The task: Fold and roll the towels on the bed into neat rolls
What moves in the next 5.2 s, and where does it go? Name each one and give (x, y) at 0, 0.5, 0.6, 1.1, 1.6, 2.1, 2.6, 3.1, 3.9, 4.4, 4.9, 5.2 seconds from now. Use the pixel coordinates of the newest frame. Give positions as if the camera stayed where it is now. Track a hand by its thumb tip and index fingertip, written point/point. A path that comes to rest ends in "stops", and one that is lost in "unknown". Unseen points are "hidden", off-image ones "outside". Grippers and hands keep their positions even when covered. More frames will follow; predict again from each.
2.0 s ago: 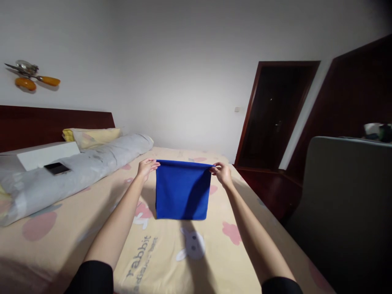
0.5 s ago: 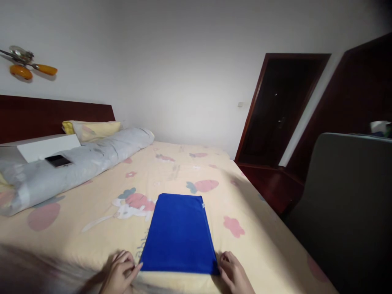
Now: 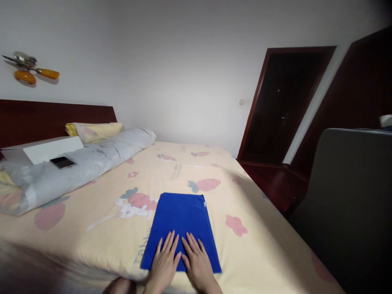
royal blue towel: (182, 231) (181, 230) (181, 229) (181, 231) (182, 230) (181, 227) (181, 222) stops
left hand: (177, 251)/(180, 235) (157, 250)/(166, 232) (165, 244)/(174, 227) (160, 240)/(160, 226) (153, 267)/(162, 259) (144, 254)/(152, 250) (159, 242)/(166, 229) (163, 253)/(168, 233) (149, 248)/(152, 246) (152, 242)/(161, 230) (167, 236)/(167, 223) (158, 235)/(160, 222)
right hand: (182, 254)/(181, 236) (199, 251)/(193, 232) (188, 245)/(181, 228) (198, 239)/(204, 226) (208, 271)/(201, 260) (216, 257)/(213, 257) (201, 248)/(198, 233) (199, 255)/(196, 235) (213, 243)/(211, 247) (204, 245)/(202, 233) (194, 239)/(197, 225) (196, 239)/(204, 224)

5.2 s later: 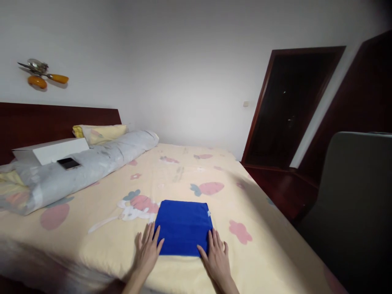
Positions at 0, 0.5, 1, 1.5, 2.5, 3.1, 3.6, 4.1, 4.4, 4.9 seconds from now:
royal blue towel: (184, 228) (184, 228) (183, 220) (184, 218) (183, 219) (183, 217) (184, 225) stops
left hand: (160, 240)/(161, 226) (151, 255)/(163, 242) (156, 227)/(161, 221) (175, 229)/(176, 220) (168, 233)/(168, 219) (153, 234)/(164, 226) (154, 230)/(157, 224) (179, 228)/(180, 220) (162, 222)/(162, 213) (177, 220)/(176, 213)
right hand: (198, 245)/(206, 230) (213, 257)/(206, 245) (211, 232)/(205, 222) (189, 232)/(191, 221) (200, 237)/(205, 221) (214, 238)/(204, 227) (214, 234)/(211, 229) (188, 228)/(187, 222) (201, 226)/(205, 219) (192, 221)/(195, 214)

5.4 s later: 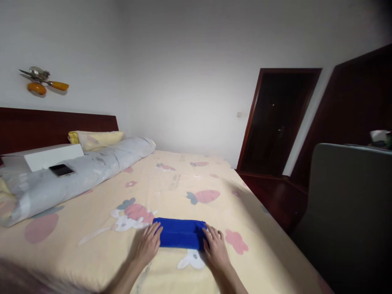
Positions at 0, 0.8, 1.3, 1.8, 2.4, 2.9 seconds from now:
royal blue towel: (179, 234) (178, 225) (179, 222) (180, 224) (184, 216) (203, 247)
left hand: (156, 237)/(162, 227) (154, 223)/(156, 218) (176, 227)/(178, 216) (158, 229)/(162, 216) (167, 232)/(171, 222) (200, 286)/(199, 268)
right hand: (205, 240)/(201, 229) (206, 228)/(202, 221) (182, 230)/(180, 217) (201, 231)/(198, 218) (205, 208)/(199, 201) (209, 221)/(199, 212)

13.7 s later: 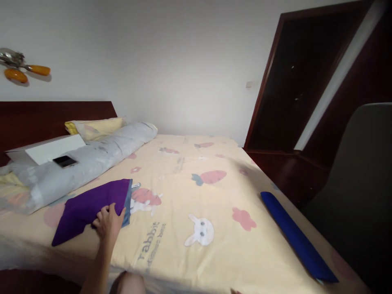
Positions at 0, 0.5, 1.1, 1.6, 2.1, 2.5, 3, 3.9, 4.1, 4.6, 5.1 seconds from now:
purple towel: (91, 207) (79, 212) (171, 242) (172, 241) (176, 240) (176, 239) (180, 247) (196, 234) (206, 215) (201, 247) (198, 246)
left hand: (120, 208)/(112, 203) (96, 194)/(94, 194) (205, 224)/(208, 229) (200, 245)/(198, 258) (174, 222)/(175, 227) (193, 246)/(192, 254) (181, 243)/(182, 245) (164, 208)/(166, 207) (155, 200)/(159, 197) (157, 229)/(155, 216) (177, 209)/(176, 208)

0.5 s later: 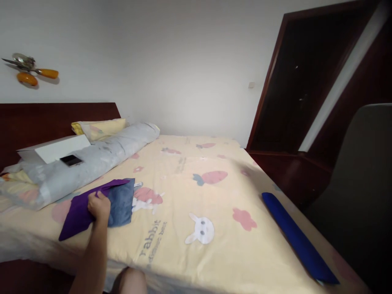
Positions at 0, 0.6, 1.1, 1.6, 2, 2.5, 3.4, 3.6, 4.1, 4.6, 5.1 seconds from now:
purple towel: (85, 209) (171, 239) (173, 239) (176, 238) (177, 237) (181, 245) (197, 232) (206, 215) (201, 245) (199, 245) (204, 240)
left hand: (100, 192)/(98, 192) (205, 223)/(208, 227) (200, 243)/(198, 256) (175, 221)/(176, 225) (193, 244)/(192, 252) (181, 241)/(183, 244) (165, 206)/(168, 206) (156, 199)/(160, 196) (158, 227)/(157, 215) (179, 208)/(177, 207) (157, 202)/(154, 200)

